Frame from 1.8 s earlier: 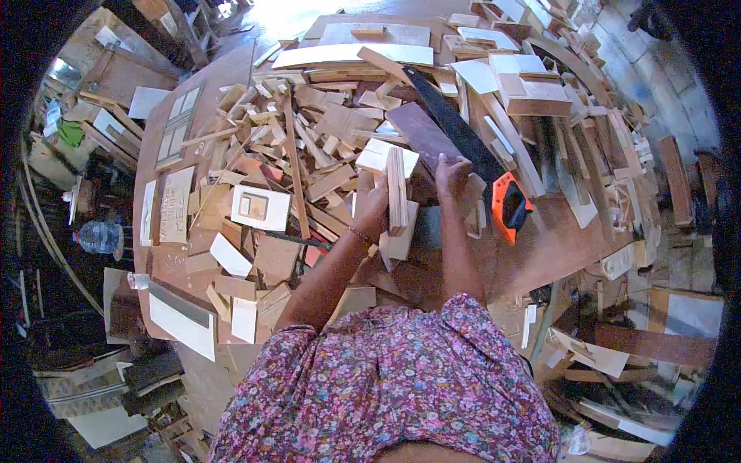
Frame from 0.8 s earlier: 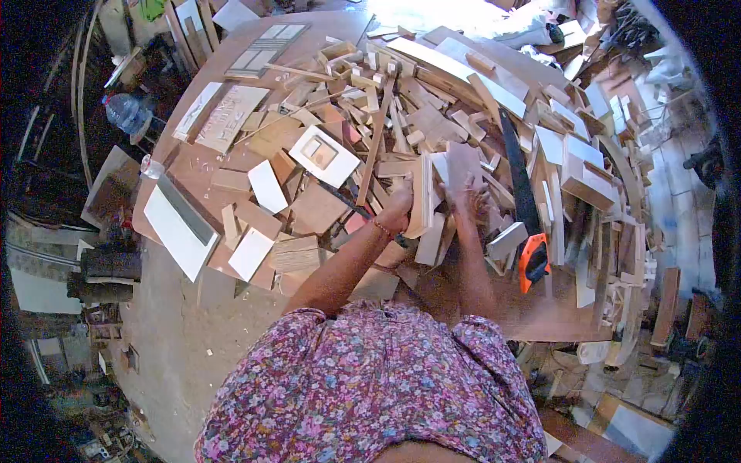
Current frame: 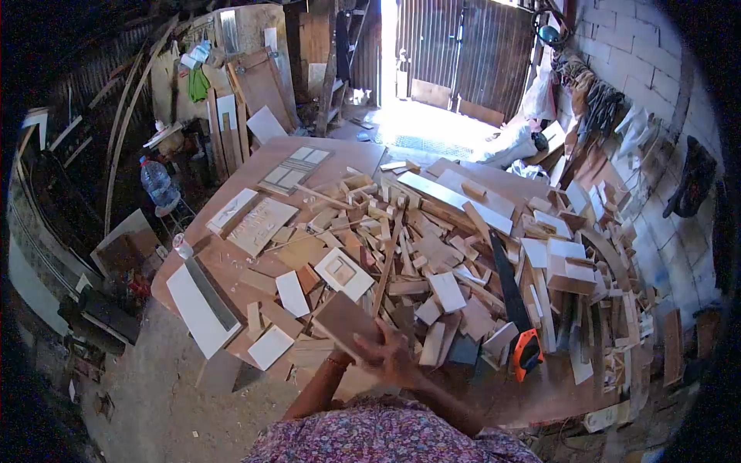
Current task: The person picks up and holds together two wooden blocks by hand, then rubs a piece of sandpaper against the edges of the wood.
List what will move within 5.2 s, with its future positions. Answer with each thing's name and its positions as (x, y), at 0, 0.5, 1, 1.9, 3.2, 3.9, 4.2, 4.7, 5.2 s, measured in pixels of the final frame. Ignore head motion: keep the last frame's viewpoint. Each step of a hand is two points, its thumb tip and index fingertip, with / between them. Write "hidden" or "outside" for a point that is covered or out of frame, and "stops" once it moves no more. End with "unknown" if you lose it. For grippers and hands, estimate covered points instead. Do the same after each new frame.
brown sandpaper board: (350, 328) (342, 315) (341, 291) (315, 302) (326, 300) (314, 377) (329, 318) (323, 334) (319, 356)
small wooden block: (378, 350) (354, 359) (348, 366) (332, 372) (340, 371) (341, 372) (341, 373) (338, 380) (338, 378)
small wooden block: (384, 352) (360, 361) (356, 366) (339, 371) (346, 371) (347, 372) (347, 372) (344, 380) (344, 378)
left hand: (369, 324)/(381, 318) (363, 343)/(368, 332) (348, 356)/(348, 342) (337, 362)/(332, 344) (342, 353)/(343, 345) unknown
right hand: (363, 357)/(359, 333) (349, 341)/(361, 316) (343, 337)/(334, 315) (320, 340)/(310, 320) (335, 342)/(324, 320) (334, 390)/(317, 373) (340, 354)/(330, 332) (339, 364)/(325, 344) (339, 370)/(324, 356)

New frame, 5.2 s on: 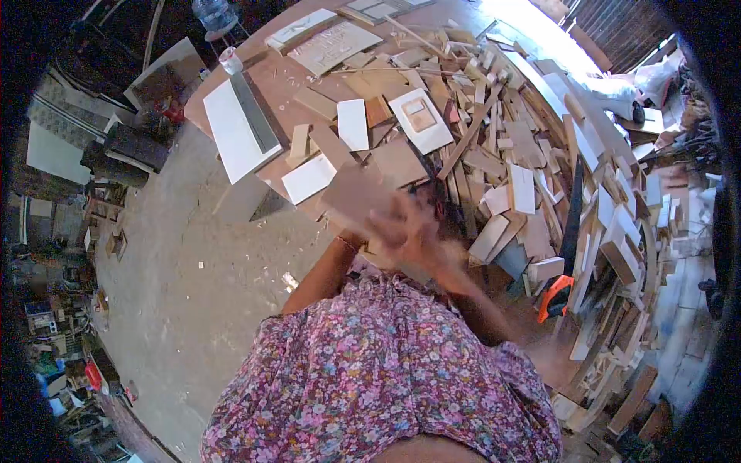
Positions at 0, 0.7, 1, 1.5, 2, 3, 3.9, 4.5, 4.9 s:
brown sandpaper board: (365, 205) (387, 166) (463, 157) (462, 166) stops
small wooden block: (379, 238) (380, 236) (393, 223) (391, 195) (324, 168) (336, 181) (342, 175) (345, 174) (347, 172)
small wooden block: (386, 240) (386, 238) (404, 224) (397, 195) (415, 191) (398, 205) (403, 212) stops
left hand: (393, 214)/(398, 199) (388, 211)/(397, 199) (391, 192)/(398, 202) (391, 204)/(388, 195) (325, 194)/(328, 163) (333, 205)/(336, 165) (334, 205)/(349, 169) (334, 205)/(352, 169) (337, 204)/(355, 172)
right hand: (389, 230)/(380, 207) (401, 209)/(399, 182) (447, 169)/(457, 156) (377, 229)/(400, 194) (392, 206)/(402, 195) (378, 211)/(390, 214) (383, 230)/(398, 213) stops

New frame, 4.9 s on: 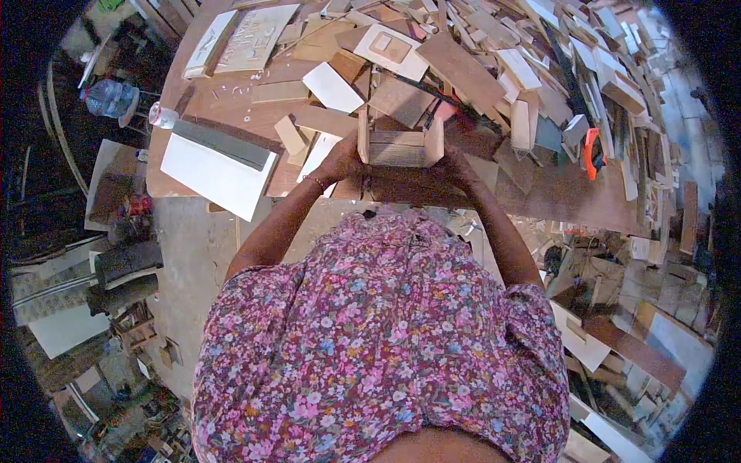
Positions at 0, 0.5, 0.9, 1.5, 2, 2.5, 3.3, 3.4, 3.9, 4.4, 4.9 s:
right hand: (426, 172)/(431, 145) (423, 170)/(430, 141) (425, 170)/(430, 143) (429, 156)/(429, 135) (429, 167)/(429, 145) (428, 156)/(424, 136) (440, 162)/(437, 145) (436, 160)/(434, 141) (427, 155)/(426, 136) (427, 151)/(422, 134) (431, 159)/(433, 139)

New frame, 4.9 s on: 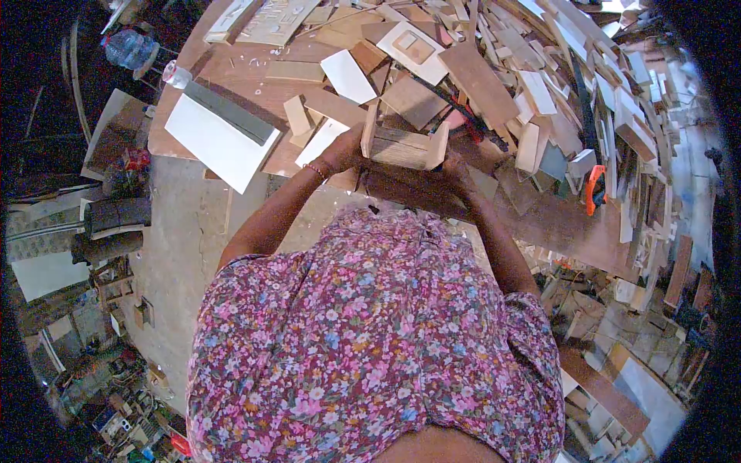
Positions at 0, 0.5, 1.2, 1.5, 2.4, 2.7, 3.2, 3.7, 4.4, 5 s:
small wooden block: (369, 130) (367, 129) (343, 127) (328, 133) (291, 166) (275, 165) (196, 169) (160, 163) (192, 161) (242, 129)
small wooden block: (438, 146) (437, 146) (432, 142) (439, 136) (343, 123) (341, 125) (273, 119) (235, 115) (147, 135) (147, 135)
left hand: (371, 158)/(373, 128) (384, 166)/(370, 123) (370, 145)/(356, 133) (352, 143)/(329, 150) (275, 158)/(292, 148) (265, 153)/(283, 145) (205, 171)/(195, 153) (168, 172)/(161, 149) (206, 164)/(202, 148) (259, 138)/(256, 113)
right hand: (432, 165)/(438, 145) (422, 172)/(427, 151) (430, 164)/(448, 151) (423, 169)/(432, 148) (354, 158)/(364, 116) (340, 153)/(342, 112) (262, 146)/(254, 110) (177, 140)/(180, 110) (187, 181)/(180, 160) (228, 142)/(228, 125)

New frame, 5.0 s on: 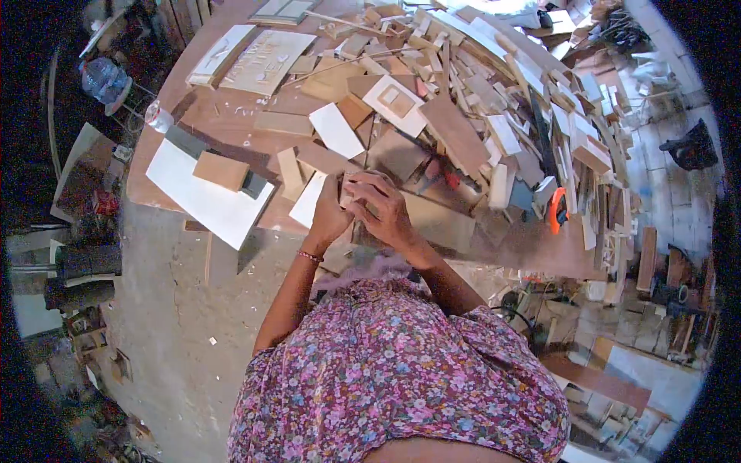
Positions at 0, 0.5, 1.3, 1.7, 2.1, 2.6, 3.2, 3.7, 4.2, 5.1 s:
brown sandpaper board: (455, 134) (394, 132) (306, 180) (274, 196) (247, 221) (189, 252) (127, 292) (124, 312) (137, 329) (154, 338)
small wooden block: (351, 191) (340, 203) (322, 233) (295, 247) (267, 265) (207, 289) (144, 315) (140, 329) (148, 338) (146, 351)
left hand: (364, 201)/(346, 173) (355, 212)/(332, 186) (325, 237)/(307, 218) (300, 250)/(288, 239) (272, 266)/(257, 252) (220, 274)/(206, 259) (150, 315)/(135, 301) (147, 331)/(133, 326) (149, 336)/(137, 334) (160, 345)/(148, 342)
right hand: (351, 205)/(350, 187) (381, 172)/(393, 138) (313, 215)/(312, 187) (283, 245)/(278, 208) (253, 257)/(241, 223) (192, 278)/(175, 246) (133, 324)/(107, 304) (125, 332)/(109, 322) (134, 343)/(113, 336) (150, 355)/(127, 351)

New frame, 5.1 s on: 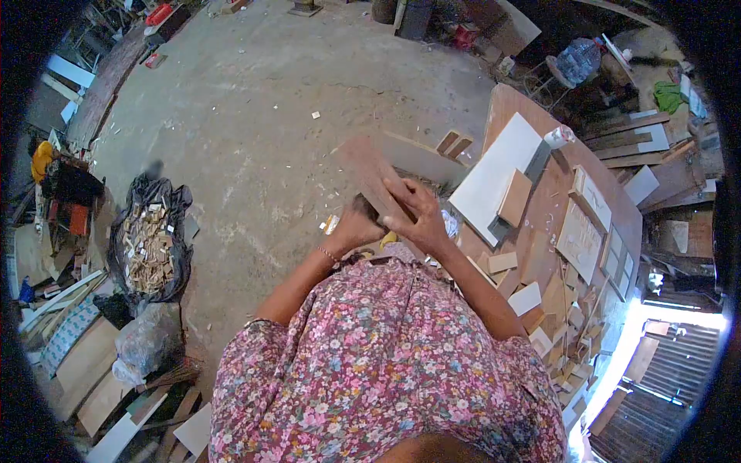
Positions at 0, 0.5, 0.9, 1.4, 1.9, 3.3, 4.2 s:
brown sandpaper board: (376, 182) (392, 175) (391, 163) (387, 163) (358, 182) (376, 164) (393, 160)
left hand: (389, 225)/(389, 199) (385, 209)/(381, 182) (390, 206)/(385, 182) (391, 226)/(389, 199) (388, 220)/(384, 201) (396, 223)/(396, 195) (394, 223)/(392, 194)
right hand: (387, 217)/(393, 177) (402, 219)/(406, 178) (401, 205)/(405, 166) (391, 198)/(396, 165) (377, 216)/(379, 178) (387, 207)/(393, 166) (398, 195)/(405, 162)

